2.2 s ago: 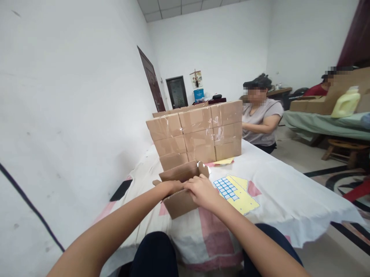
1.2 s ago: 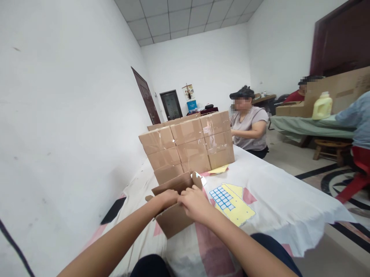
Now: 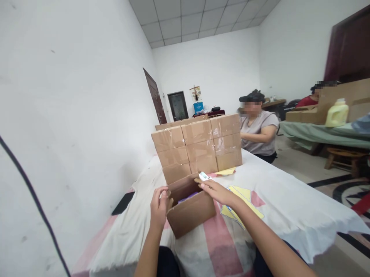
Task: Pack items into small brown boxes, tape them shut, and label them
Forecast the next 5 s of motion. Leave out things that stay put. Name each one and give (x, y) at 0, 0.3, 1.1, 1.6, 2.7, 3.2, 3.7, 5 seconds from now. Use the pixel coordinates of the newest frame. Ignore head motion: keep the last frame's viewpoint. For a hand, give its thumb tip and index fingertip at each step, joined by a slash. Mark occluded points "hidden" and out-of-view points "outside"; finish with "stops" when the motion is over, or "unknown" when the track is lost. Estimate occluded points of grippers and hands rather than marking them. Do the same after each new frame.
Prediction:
small brown cardboard box: (188, 206) (188, 208) (189, 207) (190, 208) (181, 209) (181, 209) (178, 209) (178, 209)
left hand: (166, 190)/(170, 190) (159, 190)/(173, 194) (175, 197)/(169, 188) (178, 201)/(180, 195) (176, 220)/(177, 202) stops
right hand: (202, 184)/(197, 182) (201, 196)/(196, 184) (197, 191)/(199, 177) (196, 190)/(195, 190) (205, 176)/(208, 177) (203, 175)/(204, 177) (205, 176)/(205, 177) (212, 179)/(210, 179)

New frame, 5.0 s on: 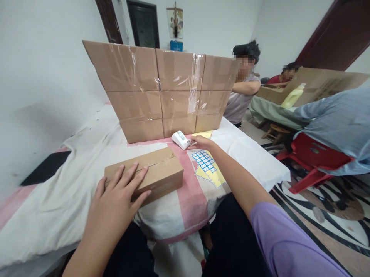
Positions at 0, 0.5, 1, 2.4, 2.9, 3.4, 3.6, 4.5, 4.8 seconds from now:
small brown cardboard box: (146, 176) (146, 176) (146, 175) (147, 176) (145, 176) (144, 176) (147, 179) (141, 185) (139, 187)
piece of clear tape: hidden hidden (189, 145) (187, 147) (187, 145) (189, 144) (187, 146) (171, 155) (157, 149)
right hand: (189, 141)/(187, 140) (186, 137)/(187, 137) (186, 141)/(187, 139) (185, 145)/(186, 144) (185, 142)/(186, 145) (188, 138)/(187, 140) (188, 139)/(191, 140) (172, 168)/(167, 160) (160, 174)/(158, 146)

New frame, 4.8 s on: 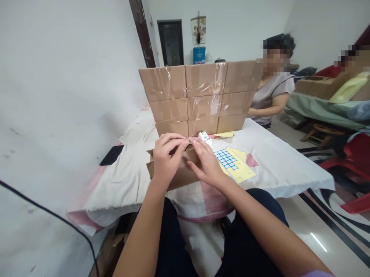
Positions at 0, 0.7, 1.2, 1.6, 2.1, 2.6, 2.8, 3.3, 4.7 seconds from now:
yellow sheet of blue-edged labels: (234, 164) (234, 164) (234, 164) (234, 164) (234, 164) (234, 164) (234, 164) (228, 162) (232, 175)
piece of clear tape: (189, 142) (165, 145) (174, 159) (173, 155) (172, 151) hidden hidden hidden hidden
left hand: (186, 142)/(190, 144) (166, 143)/(169, 149) (173, 156)/(174, 159) unknown
right hand: (189, 161)/(190, 139) (181, 157)/(180, 149) (182, 158)/(179, 149) (181, 158)/(179, 150) (181, 158)/(180, 150) (204, 148)/(201, 140) (227, 152)/(234, 146) (229, 157)/(229, 157) (227, 176)/(227, 160)

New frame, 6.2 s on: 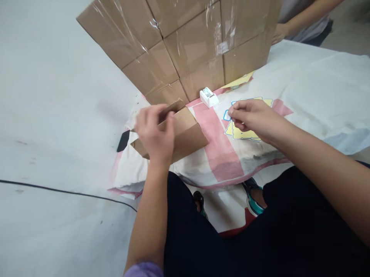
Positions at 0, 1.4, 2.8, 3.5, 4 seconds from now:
small brown cardboard box: (175, 132) (178, 136) (174, 139) (164, 143) (164, 143)
small blue-edged label: (227, 115) (194, 101) (194, 103) (190, 134) (185, 132)
piece of clear tape: hidden hidden (163, 133) (150, 137) (150, 137)
left hand: (172, 118)/(168, 109) (158, 128)/(164, 126) (170, 151)/(172, 139) (153, 156)/(156, 147) (153, 156)/(156, 147)
right hand: (221, 113)/(232, 117) (186, 118)/(193, 101) (187, 112)/(194, 105) (188, 135)/(192, 134) (181, 132)/(187, 133)

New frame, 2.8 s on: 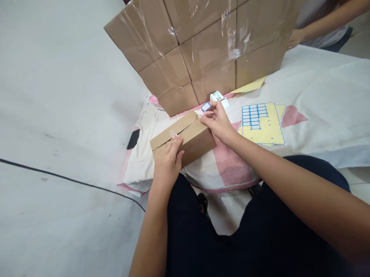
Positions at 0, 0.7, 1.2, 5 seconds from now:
small brown cardboard box: (184, 141) (175, 144) (175, 143) (315, 47)
small blue-edged label: (206, 107) (200, 136) (194, 134) hidden
piece of clear tape: (175, 135) (162, 137) (162, 137) hidden
left hand: (180, 152)/(183, 140) (163, 155)/(167, 147) (164, 156)/(167, 147) (158, 108)/(148, 105)
right hand: (199, 115)/(205, 108) (198, 137)/(202, 137) (191, 134)/(197, 136) (142, 98)/(139, 84)

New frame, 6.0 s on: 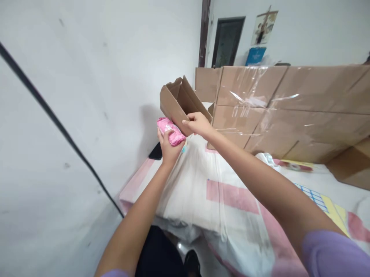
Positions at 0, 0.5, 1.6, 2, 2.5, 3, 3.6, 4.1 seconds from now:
small brown cardboard box: (182, 105) (285, 166) outside outside (291, 194) (328, 237) (319, 225) (303, 215)
pink and teal pack of wipes: (172, 132) (201, 184) (299, 260) (359, 184) outside (315, 190) (272, 195) (261, 191)
left hand: (184, 141)/(175, 134) (184, 182)/(187, 173) (264, 205)/(279, 203) (274, 219)/(264, 185) (284, 216)/(284, 193) (278, 227)/(267, 208) (288, 238)/(260, 222) (282, 229)/(252, 216)
right hand: (184, 123)/(188, 128) (300, 182)/(295, 186) (304, 268)/(314, 249) (344, 226)/outside outside/(356, 145) (321, 228)/(313, 175) (297, 212)/(275, 188) (271, 197)/(262, 180)

